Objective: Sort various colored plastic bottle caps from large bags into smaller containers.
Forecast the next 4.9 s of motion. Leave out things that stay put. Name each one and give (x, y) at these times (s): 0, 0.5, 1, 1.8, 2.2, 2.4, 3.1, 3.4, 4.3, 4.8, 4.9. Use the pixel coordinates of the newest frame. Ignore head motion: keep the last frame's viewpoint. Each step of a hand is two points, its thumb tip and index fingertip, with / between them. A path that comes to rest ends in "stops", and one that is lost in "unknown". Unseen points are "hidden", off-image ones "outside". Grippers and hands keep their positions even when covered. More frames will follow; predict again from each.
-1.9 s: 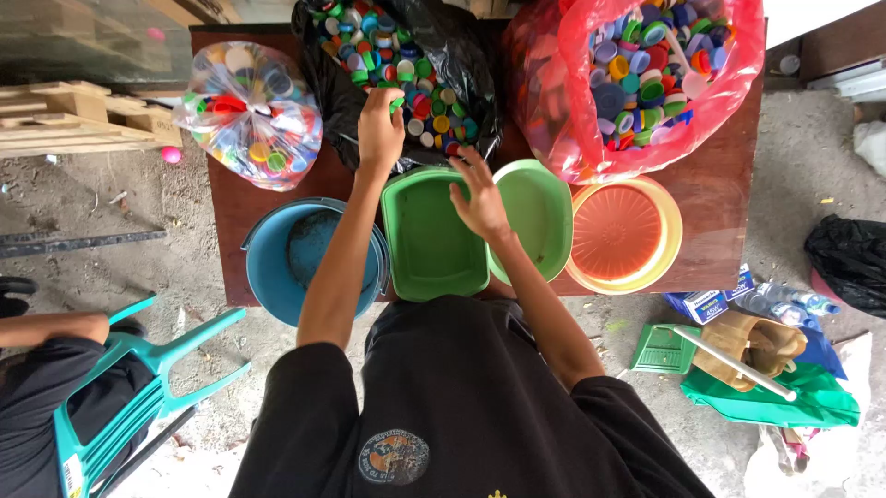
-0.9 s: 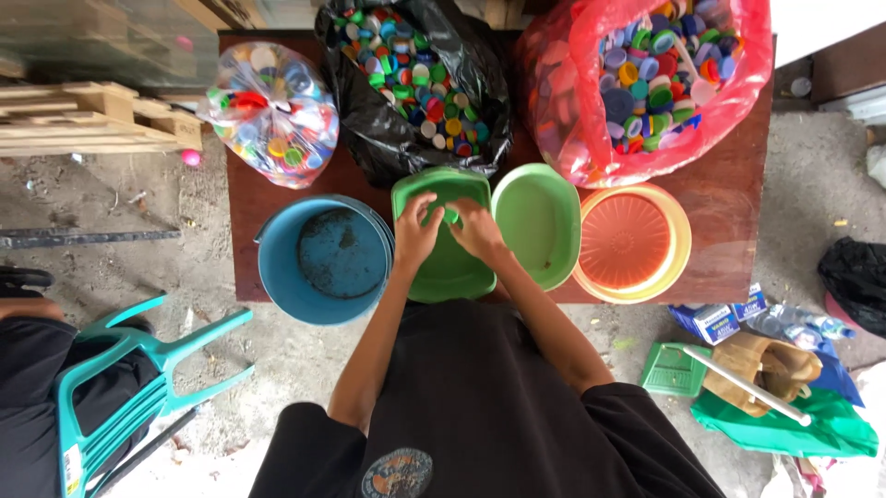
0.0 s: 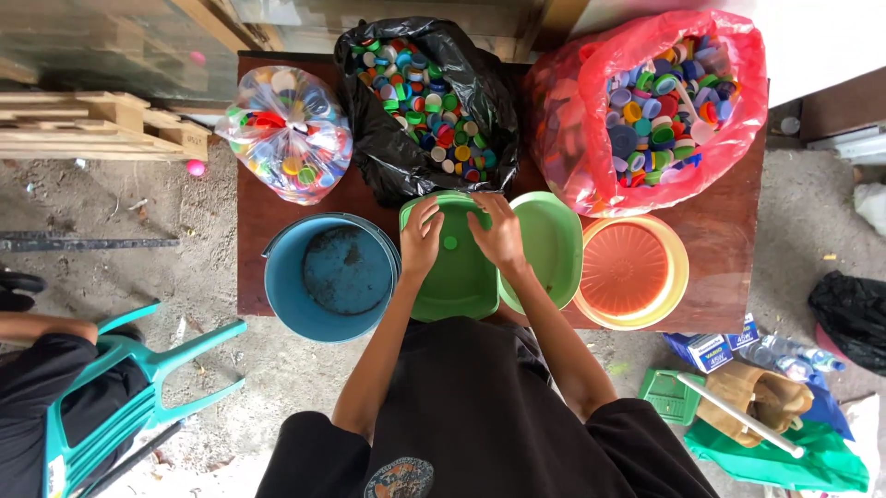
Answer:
green bottle cap: hidden hidden (437, 100) (448, 175) (450, 214) (452, 235) hidden hidden (449, 235) stops
left hand: (441, 216)/(435, 198) (433, 200)/(422, 181) (434, 204)/(421, 185) (431, 222)/(422, 201) (429, 232)/(420, 211) (429, 237)/(419, 219) (431, 235)/(421, 217) (433, 227)/(424, 207) (419, 127)/(421, 110) (407, 118)/(409, 115) (411, 113)/(411, 109)
right hand: (470, 214)/(473, 193) (448, 157)/(444, 142) (432, 112)/(434, 98) (459, 175)/(450, 172) (455, 225)/(455, 219) (446, 241)/(446, 238) (447, 245)/(447, 238) (449, 246)/(447, 233) (452, 157)/(450, 146) (426, 119)/(422, 105) (426, 115)/(423, 97)

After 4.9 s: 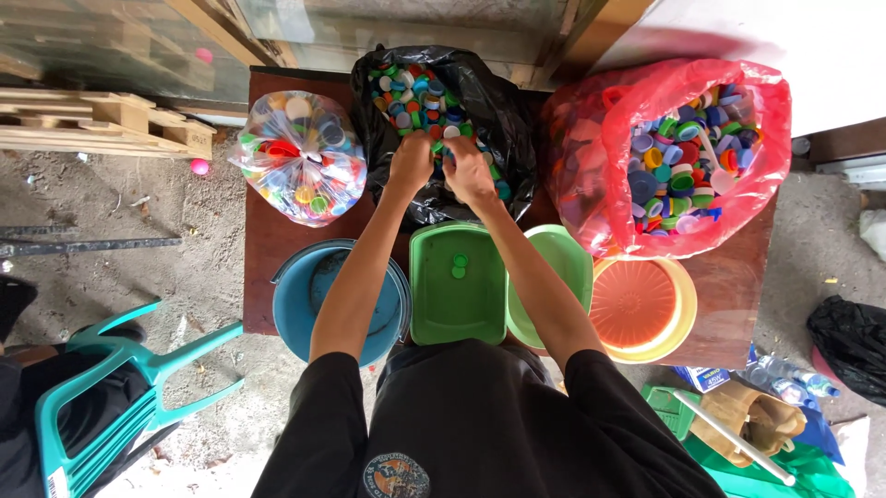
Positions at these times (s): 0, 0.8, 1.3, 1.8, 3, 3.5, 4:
green bottle cap: (438, 147) (447, 212) (475, 265) (462, 284) hidden (439, 279) (439, 279)
left hand: (429, 149)/(430, 146) (439, 215)/(442, 196) (457, 298)/(457, 278) (441, 301)/(450, 280) (478, 310)/(479, 289) (626, 320)/(641, 299) (643, 279)/(657, 264)
right hand: (445, 157)/(444, 140) (446, 230)/(454, 208) (473, 277)/(483, 258) (462, 296)/(466, 275) (498, 321)/(508, 304) (654, 337)/(676, 326) (654, 283)/(676, 265)

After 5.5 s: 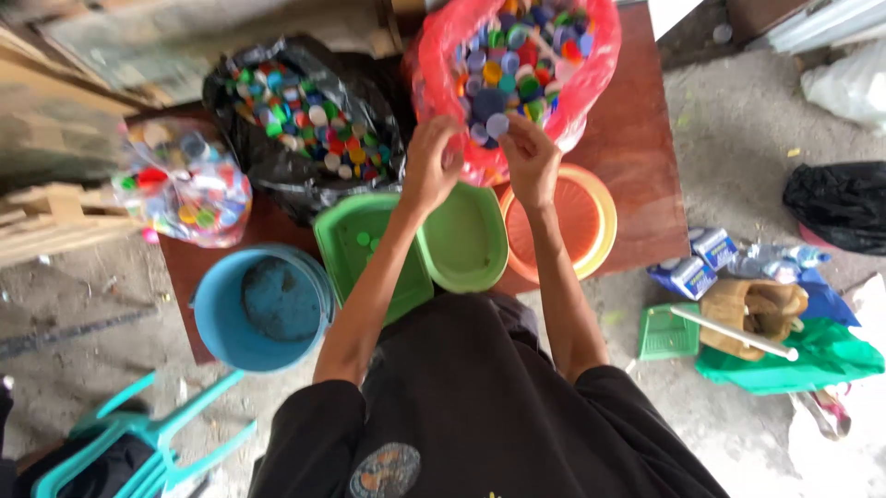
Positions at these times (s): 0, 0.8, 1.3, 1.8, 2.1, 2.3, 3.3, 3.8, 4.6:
lavender bottle cap: (497, 126) (439, 206) (439, 215) (433, 240) stops
lavender bottle cap: hidden hidden hidden (461, 131) (461, 131) (465, 133) (484, 136) (461, 168) hidden
left hand: (458, 152)/(462, 124) (436, 219)/(418, 190) (439, 224)/(421, 190) (432, 200)/(419, 167) (439, 171)/(432, 140) (445, 150)/(436, 114) (465, 154)/(460, 120) (454, 173)/(455, 155) (458, 223)/(449, 201)
right hand: (504, 137)/(511, 114) (453, 211)/(451, 199) (447, 224)/(444, 208) (463, 190)/(462, 175) (472, 137)/(470, 123) (465, 141)/(465, 111) (489, 143)/(494, 123) (463, 181)/(463, 152) (455, 223)/(451, 208)

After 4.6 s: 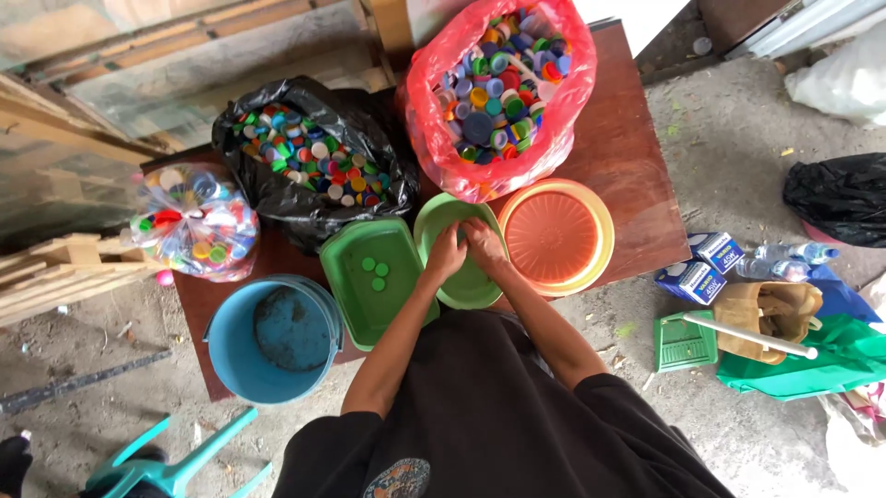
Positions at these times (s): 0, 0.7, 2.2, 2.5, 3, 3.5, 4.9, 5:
lavender bottle cap: hidden hidden (500, 144) (477, 162) (459, 198) (467, 238) hidden hidden
left hand: (468, 239)/(457, 219) (455, 240)/(439, 210) (481, 177)/(469, 145) (470, 175)/(465, 148) (451, 207)/(451, 190) (469, 246)/(464, 229) (441, 233)/(434, 203) (419, 235)/(409, 207)
right hand: (465, 238)/(460, 224) (464, 231)/(464, 214) (498, 151)/(505, 132) (483, 169)/(483, 151) (462, 207)/(463, 189) (467, 243)/(468, 229) (447, 233)/(446, 220) (424, 228)/(419, 216)

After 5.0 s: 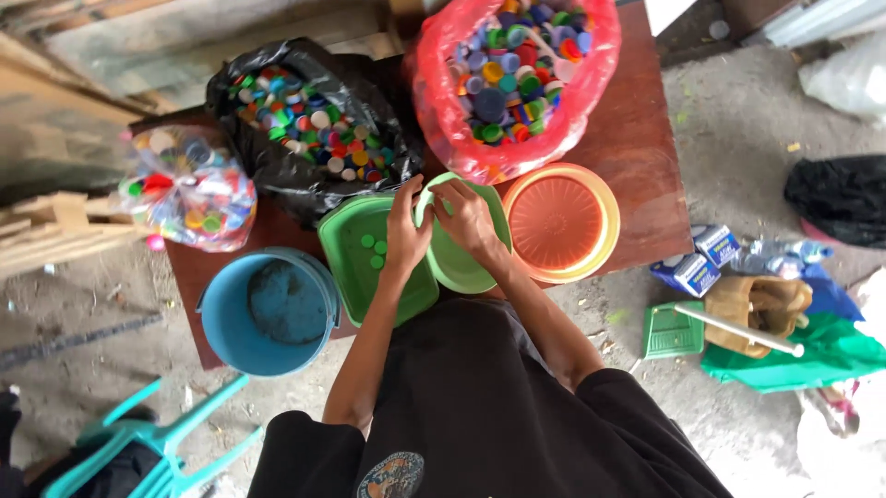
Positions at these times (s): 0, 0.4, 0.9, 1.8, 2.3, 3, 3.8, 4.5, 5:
green bottle cap: hidden hidden hidden (374, 133) (366, 155) (377, 243) (376, 237) stops
left hand: (429, 207)/(420, 176) (382, 202)/(367, 176) (363, 171)/(345, 153) (367, 168)/(362, 159) (365, 181)/(350, 158) (348, 239)/(354, 223) (344, 222)/(351, 206) (325, 146)/(327, 133) (330, 150)/(330, 138)
right hand: (435, 199)/(430, 186) (386, 185)/(377, 172) (374, 144)/(368, 115) (376, 139)/(371, 124) (368, 163)/(362, 141) (384, 238)/(373, 229) (364, 217)/(353, 202) (355, 144)/(343, 132) (351, 142)/(339, 132)

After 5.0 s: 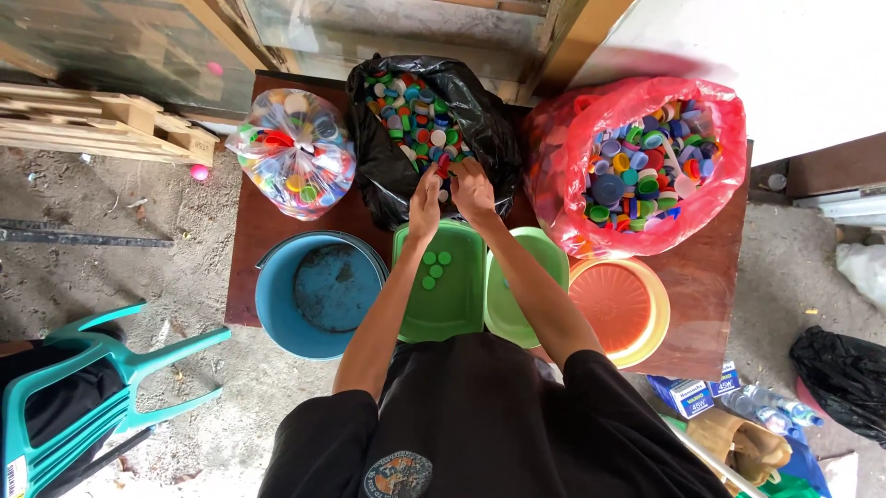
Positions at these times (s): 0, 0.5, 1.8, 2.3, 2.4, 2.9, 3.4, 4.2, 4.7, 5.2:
dark green bottle cap: hidden (436, 245) (434, 277) stops
pale peach bottle cap: hidden hidden hidden hidden hidden hidden hidden (651, 362) (686, 391) (675, 380)
left hand: (435, 179)/(434, 164) (424, 244)/(432, 230) (430, 214)/(438, 199) (452, 173)/(455, 158) (450, 171)/(452, 156) (428, 166)/(435, 154) (431, 187)/(440, 173) (631, 328)/(625, 318) (675, 364)/(671, 354) (680, 357)/(674, 346)
right hand: (455, 177)/(449, 165) (445, 258)/(442, 251) (470, 207)/(470, 198) (470, 185)/(469, 171) (465, 184)/(464, 177) (463, 187)/(461, 177) (466, 180)/(462, 177) (642, 366)/(649, 364) (681, 392)/(694, 389) (668, 383)/(682, 375)

